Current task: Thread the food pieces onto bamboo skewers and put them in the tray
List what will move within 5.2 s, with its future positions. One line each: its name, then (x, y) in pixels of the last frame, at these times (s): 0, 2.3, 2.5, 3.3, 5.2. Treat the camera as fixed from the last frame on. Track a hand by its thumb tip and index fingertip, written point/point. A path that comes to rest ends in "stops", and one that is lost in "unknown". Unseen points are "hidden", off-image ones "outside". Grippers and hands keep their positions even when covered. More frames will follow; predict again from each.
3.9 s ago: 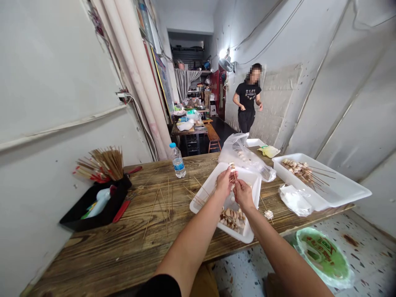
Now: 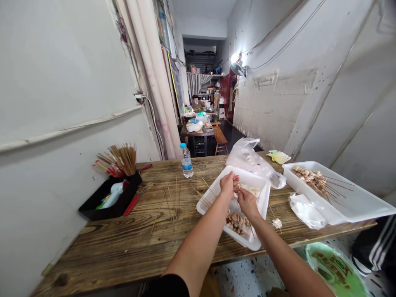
bamboo skewer with meat pieces: (238, 186) hidden (254, 184) (240, 193) (239, 193)
left hand: (233, 171)/(236, 175) (246, 188)/(246, 186) (243, 181)/(241, 180) (236, 174)/(235, 174) (237, 174)/(234, 174)

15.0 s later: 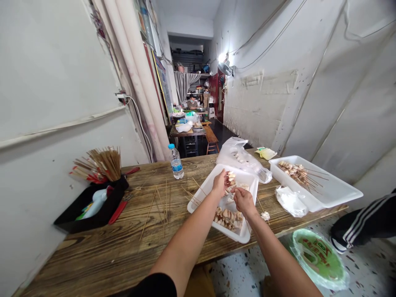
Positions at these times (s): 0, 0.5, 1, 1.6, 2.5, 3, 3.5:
bamboo skewer with meat pieces: (233, 181) (258, 177) (256, 182) (234, 187) (233, 186) (235, 185) (231, 185)
pale meat piece: hidden hidden (244, 204) (228, 180) (229, 178) (233, 178) (228, 179)
right hand: (233, 188)/(230, 191) (256, 182)/(256, 183) (254, 187)/(254, 189) (233, 192)/(233, 194) (231, 193)/(231, 196) stops

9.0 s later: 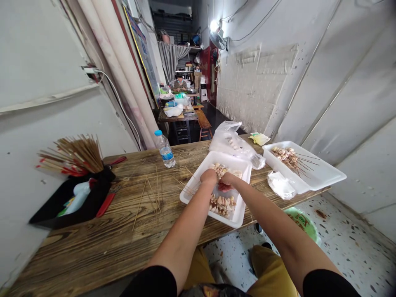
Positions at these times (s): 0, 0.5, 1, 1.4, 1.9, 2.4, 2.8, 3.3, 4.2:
bamboo skewer with meat pieces: (220, 173) (222, 169) (223, 164) (223, 162) (225, 165) (225, 165) (221, 168) (221, 167) (244, 165)
left hand: (214, 177)/(214, 177) (213, 169)/(214, 170) (220, 163)/(224, 167) (224, 161)/(225, 163) unknown

